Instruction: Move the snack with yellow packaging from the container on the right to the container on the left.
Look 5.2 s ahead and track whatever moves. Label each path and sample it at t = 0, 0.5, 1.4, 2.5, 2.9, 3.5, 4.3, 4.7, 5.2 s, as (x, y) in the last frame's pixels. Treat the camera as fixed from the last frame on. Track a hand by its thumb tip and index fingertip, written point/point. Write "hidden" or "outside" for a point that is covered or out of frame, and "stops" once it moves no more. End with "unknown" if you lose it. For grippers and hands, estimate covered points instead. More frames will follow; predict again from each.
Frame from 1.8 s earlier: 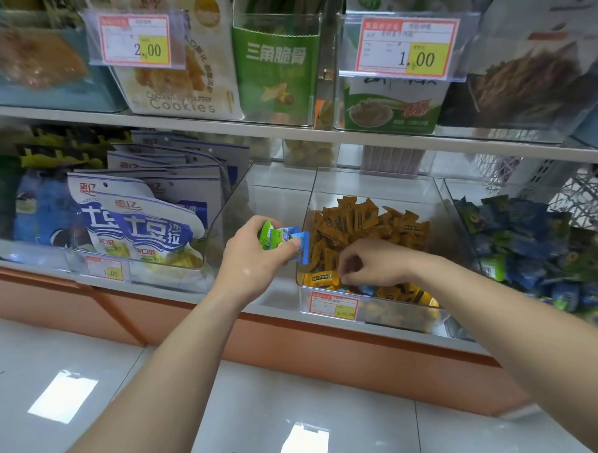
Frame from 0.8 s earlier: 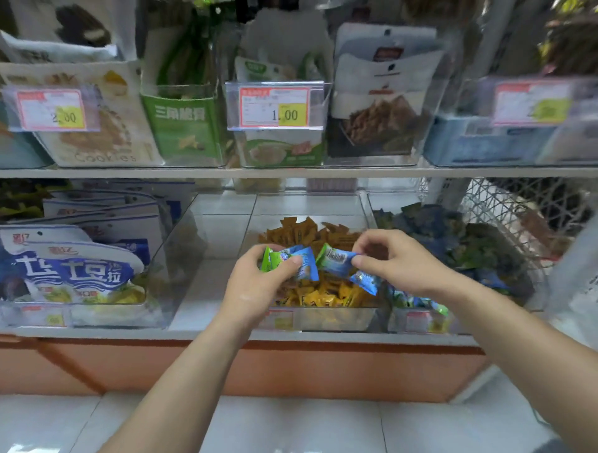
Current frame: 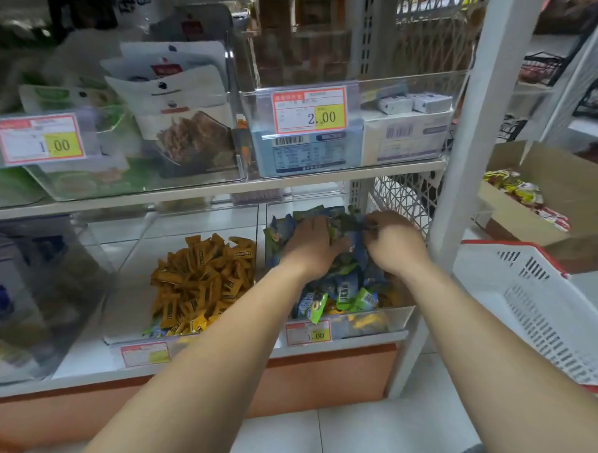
blue-green snack packet: (155, 331) (158, 319) (162, 303) (89, 295) (89, 298) (96, 297) hidden hidden hidden
left hand: (349, 238)/(327, 222) (230, 270)/(231, 258) (116, 324)/(116, 315) (95, 283)/(99, 293) (93, 284)/(98, 294) (103, 286)/(104, 294) (221, 291)/(225, 282) (256, 307)/(263, 286) (202, 287)/(201, 280)
right hand: (367, 230)/(365, 224) (273, 254)/(268, 246) (156, 318)/(154, 296) (174, 312)/(203, 267) (161, 281)/(172, 267) (169, 301)/(181, 275) (297, 244)/(296, 233) (237, 281)/(254, 242) (242, 291)/(250, 242)

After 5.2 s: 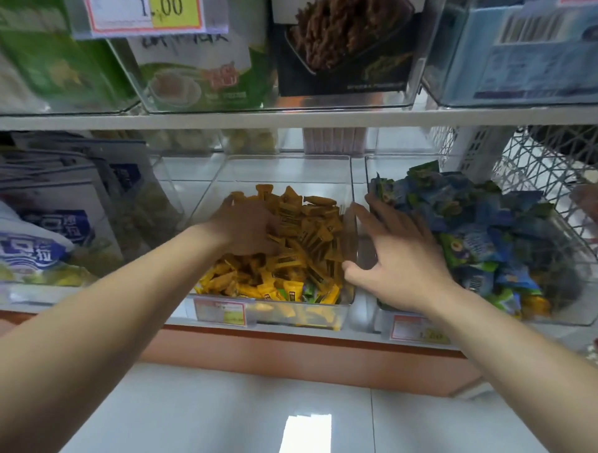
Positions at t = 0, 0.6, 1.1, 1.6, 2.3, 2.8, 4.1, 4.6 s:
blue-green snack packet: hidden hidden hidden (310, 255) (325, 262) (316, 273) (327, 212) (400, 193)
left hand: (283, 247)/(279, 237) (286, 258)/(280, 254) (302, 283)/(304, 271) (275, 242)/(279, 233) (327, 258)/(318, 261) (320, 276)/(321, 266) (318, 196)/(314, 187) (326, 217)/(319, 198)
right hand: (344, 263)/(353, 202) (343, 263)/(354, 205) (342, 263)/(353, 206) (343, 263)/(353, 206) (343, 263)/(353, 205) (343, 264)/(354, 207) (327, 222)/(332, 196) (391, 194)/(395, 174)

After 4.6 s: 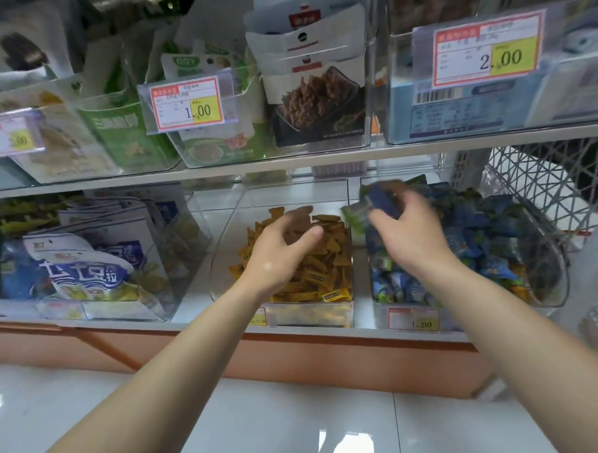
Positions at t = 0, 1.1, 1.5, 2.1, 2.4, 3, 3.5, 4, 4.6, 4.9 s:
blue-green snack packet: hidden (299, 301) (309, 276) (327, 231) hidden hidden hidden hidden hidden hidden
heap of yellow snack packets: (304, 262) (304, 262) (304, 262) (304, 262) (304, 262) (304, 262) (230, 247) (226, 257) (260, 253) (263, 250)
left hand: (321, 230)/(317, 216) (292, 281)/(302, 291) (308, 298)/(305, 295) (311, 228)/(310, 220) (274, 280)/(275, 276) (269, 275)/(259, 277) (281, 276)/(275, 274) (242, 229)/(265, 240) (260, 244)/(250, 239) (272, 233)/(248, 234)
right hand: (371, 208)/(372, 193) (331, 262)/(331, 232) (331, 262)/(332, 233) (328, 231)/(324, 216) (395, 221)/(398, 211) (277, 277)/(286, 286) (271, 265)/(269, 280) (270, 229)/(274, 244) (279, 209)/(291, 201) (264, 226)/(279, 242)

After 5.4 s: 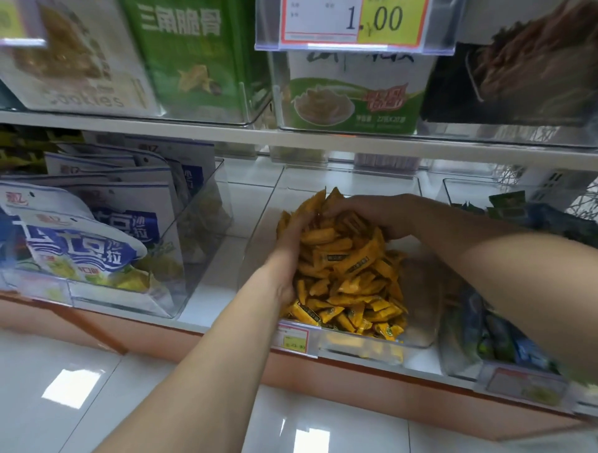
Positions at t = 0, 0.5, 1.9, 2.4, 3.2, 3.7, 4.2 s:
blue-green snack packet: hidden hidden hidden hidden (336, 260) (530, 250) hidden
heap of yellow snack packets: (344, 269) (345, 278) (344, 277) (342, 272) (349, 284) stops
left hand: (315, 210)/(338, 233) (316, 241)/(320, 230) (340, 258)/(299, 234) (327, 254)/(303, 233) (358, 265)/(347, 233) (379, 275)/(373, 242) (257, 265)/(251, 236)
right hand: (319, 218)/(321, 236) (354, 247)/(328, 223) (304, 234)/(310, 226) (312, 231)/(310, 230) (347, 257)/(354, 205) (521, 258)/(508, 243) (434, 258)/(437, 240)

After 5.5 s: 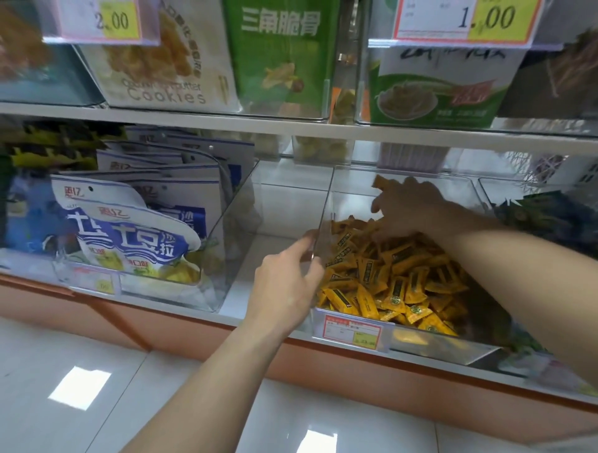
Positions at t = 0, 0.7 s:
right hand: (369, 237)/(377, 213) (350, 256)/(356, 252)

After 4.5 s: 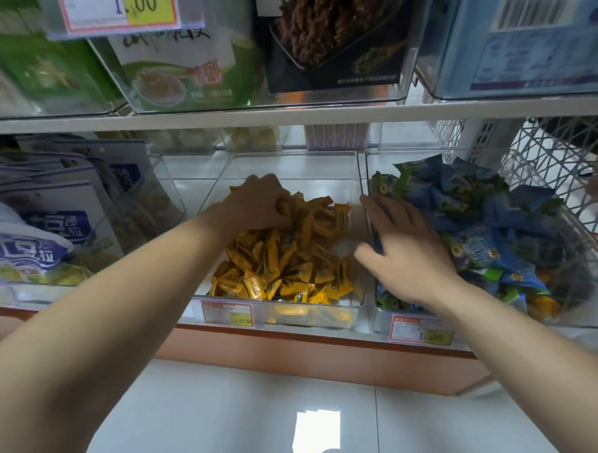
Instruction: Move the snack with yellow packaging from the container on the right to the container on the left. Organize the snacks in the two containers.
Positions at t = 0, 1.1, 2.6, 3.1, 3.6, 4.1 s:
heap of yellow snack packets: (285, 254) (281, 240) (287, 246) stops
left hand: (293, 223)/(288, 213) (276, 209)/(267, 218) (476, 327)/(464, 277) (455, 291)/(453, 276) (468, 342)/(457, 294) (462, 340)/(464, 310)
right hand: (358, 243)/(363, 194) (286, 211)/(301, 226) (558, 275)/(561, 261) (524, 317)/(520, 330) (502, 333)/(493, 316) (506, 339)/(489, 323)

